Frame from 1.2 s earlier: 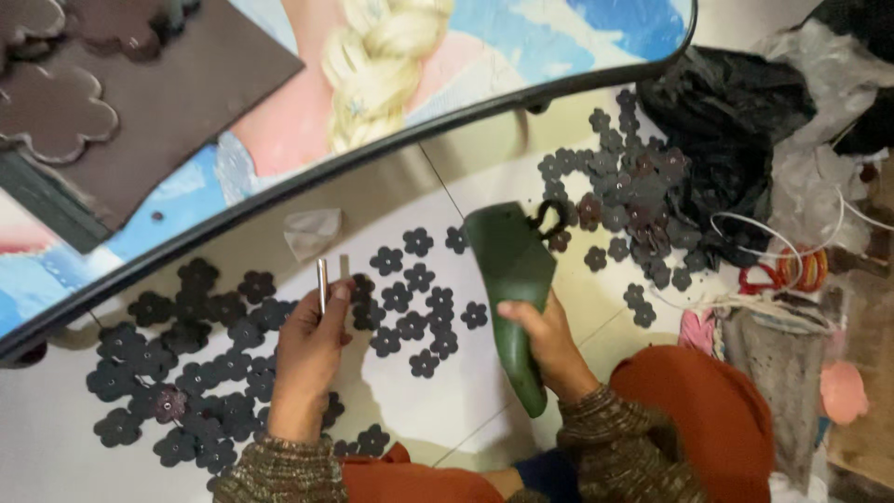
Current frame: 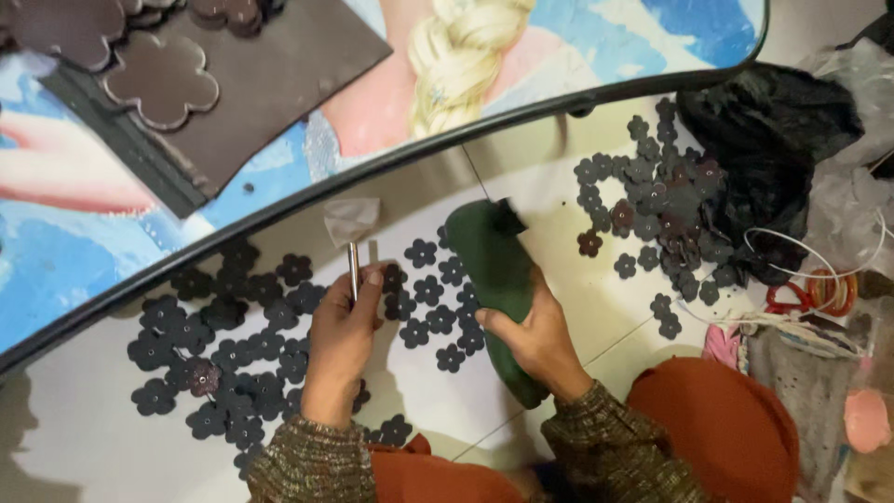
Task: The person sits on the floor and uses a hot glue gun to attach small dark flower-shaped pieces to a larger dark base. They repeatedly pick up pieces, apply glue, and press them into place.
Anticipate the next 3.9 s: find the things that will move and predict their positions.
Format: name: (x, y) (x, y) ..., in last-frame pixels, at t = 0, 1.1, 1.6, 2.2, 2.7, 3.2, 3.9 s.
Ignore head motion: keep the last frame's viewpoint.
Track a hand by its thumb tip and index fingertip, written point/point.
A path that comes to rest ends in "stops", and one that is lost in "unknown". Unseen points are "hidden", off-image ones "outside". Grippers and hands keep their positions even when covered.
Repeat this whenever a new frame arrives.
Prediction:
dark green plastic shoe last: (500, 286) (438, 335) (466, 320) (486, 360) (516, 369) stops
small metal punch rod: (353, 271) (297, 256) (300, 254) (293, 254) (300, 255) (383, 278) (399, 297)
left hand: (378, 275)/(389, 269) (300, 264)/(337, 259) (302, 262)/(343, 258) (303, 263)/(338, 256) (315, 266)/(343, 260) (406, 289)/(407, 302) (421, 309)/(402, 332)
right hand: (480, 313)/(501, 253) (448, 385)/(463, 312) (469, 374)/(494, 300) (477, 416)/(508, 338) (518, 427)/(544, 357) (521, 439)/(544, 358) (525, 435)/(542, 355)

